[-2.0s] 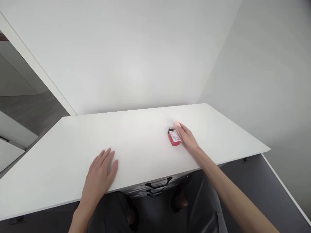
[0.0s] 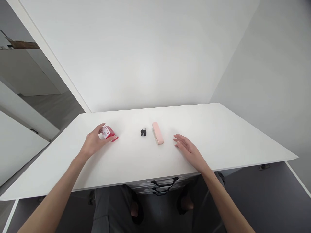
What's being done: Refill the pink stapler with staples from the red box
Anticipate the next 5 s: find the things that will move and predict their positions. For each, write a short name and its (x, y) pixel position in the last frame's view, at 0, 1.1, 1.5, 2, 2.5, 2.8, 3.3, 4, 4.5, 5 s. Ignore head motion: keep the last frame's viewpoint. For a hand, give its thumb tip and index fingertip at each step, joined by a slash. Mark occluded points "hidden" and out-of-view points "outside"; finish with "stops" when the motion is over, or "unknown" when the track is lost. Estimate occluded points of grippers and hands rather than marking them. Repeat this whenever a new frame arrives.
pink stapler: (158, 133) (158, 133) (158, 133) (158, 133) (158, 133) (158, 133) (157, 133) (153, 127) stops
red and white staple box: (106, 131) (96, 141) stops
red and white staple box: (109, 133) (98, 132) stops
red and white staple box: (113, 138) (107, 137) stops
black binder clips: (143, 132) (143, 132) (143, 132) (121, 124) (108, 129) stops
right hand: (177, 142)/(175, 136) (178, 143)/(174, 138) (178, 142)/(174, 139) (178, 142)/(173, 140) (178, 142)/(174, 140) (178, 142)/(174, 139) (163, 142)/(167, 135) (154, 130)/(154, 126) (153, 129)/(153, 127) (154, 124)/(153, 123)

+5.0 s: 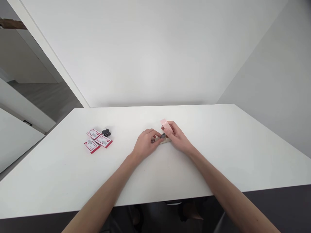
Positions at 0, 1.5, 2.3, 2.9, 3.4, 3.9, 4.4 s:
strip of metal staples: hidden hidden hidden (158, 130) (151, 125) (145, 123) (148, 123)
left hand: (163, 139)/(161, 139) (162, 138)/(162, 139) (161, 138)/(164, 138) (157, 130)/(158, 132) (150, 124)/(151, 127) (144, 122)/(144, 124) (148, 123)/(147, 124)

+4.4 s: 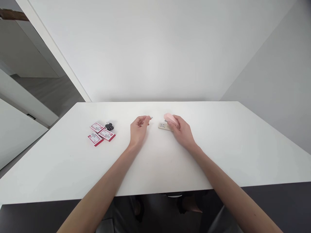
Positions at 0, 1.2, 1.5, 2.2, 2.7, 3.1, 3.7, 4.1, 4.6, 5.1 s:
pink stapler: (169, 122) (167, 121) (166, 121) (161, 118) (144, 117) (141, 114) (136, 112) (137, 114) (112, 119) (112, 119)
strip of metal staples: (150, 118) (159, 123) (160, 123) (178, 115) stops
left hand: (150, 117)/(150, 119) (160, 122)/(158, 122) (163, 125)/(160, 124) (167, 135)/(169, 130) (150, 129)/(155, 117) (142, 131)/(151, 118) (140, 132)/(147, 122) (146, 129)/(146, 124) (139, 127)/(138, 120) (109, 139)/(94, 126)
right hand: (170, 122)/(170, 118) (165, 129)/(163, 119) (163, 129)/(161, 127) (180, 115)/(178, 117) (181, 115)/(180, 116) stops

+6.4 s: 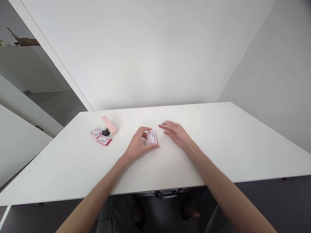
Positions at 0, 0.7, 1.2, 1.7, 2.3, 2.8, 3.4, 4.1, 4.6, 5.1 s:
red and white staple box: (153, 137) (145, 129) (149, 129) (146, 128) (146, 129) (149, 130) (148, 130) (151, 130) (154, 131) (155, 132)
strip of metal staples: (164, 123) (154, 140) (155, 136) (156, 132) (155, 129) (154, 131) (154, 132) hidden hidden hidden
left hand: (160, 146)/(152, 131) (151, 130)/(144, 125) (148, 126)/(147, 125) (145, 125)/(140, 129) (143, 124)/(142, 129) (148, 126)/(147, 130) (145, 125)/(145, 128) (146, 127)/(144, 125) (151, 131)/(153, 126) (155, 135)/(154, 129)
right hand: (166, 122)/(164, 125) (155, 139)/(154, 142) (157, 134)/(153, 137) (158, 130)/(155, 133) (158, 128)/(156, 130) (155, 131)/(155, 130) (154, 134)/(154, 131) (157, 128)/(158, 127) (159, 127)/(156, 125) (161, 125)/(156, 124)

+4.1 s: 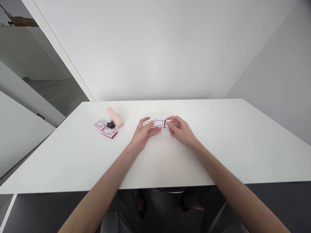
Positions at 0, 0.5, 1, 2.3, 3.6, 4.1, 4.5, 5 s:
red and white staple box: (159, 124) (163, 125) (164, 126) (78, 141) stops
left hand: (154, 121)/(151, 118) (160, 125)/(162, 119) (165, 130)/(163, 123) (159, 142)/(158, 131) (163, 130)/(164, 125) stops
right hand: (167, 122)/(166, 121) (169, 121)/(164, 119) (171, 119)/(165, 118) (168, 125)/(165, 129) stops

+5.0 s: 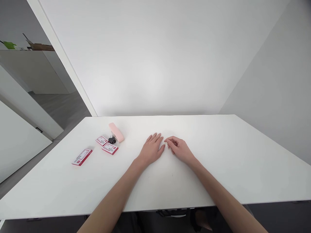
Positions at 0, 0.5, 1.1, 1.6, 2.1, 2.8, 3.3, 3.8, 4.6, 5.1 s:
pink stapler: (117, 132) (117, 132) (117, 132) (117, 132) (117, 132) (113, 126) (128, 127) (146, 127) (175, 139) (176, 142)
left hand: (164, 146)/(165, 139) (164, 145)/(165, 140) (162, 145)/(163, 138) (154, 138)/(154, 130) (134, 131)/(131, 123) (123, 135)/(118, 122) unknown

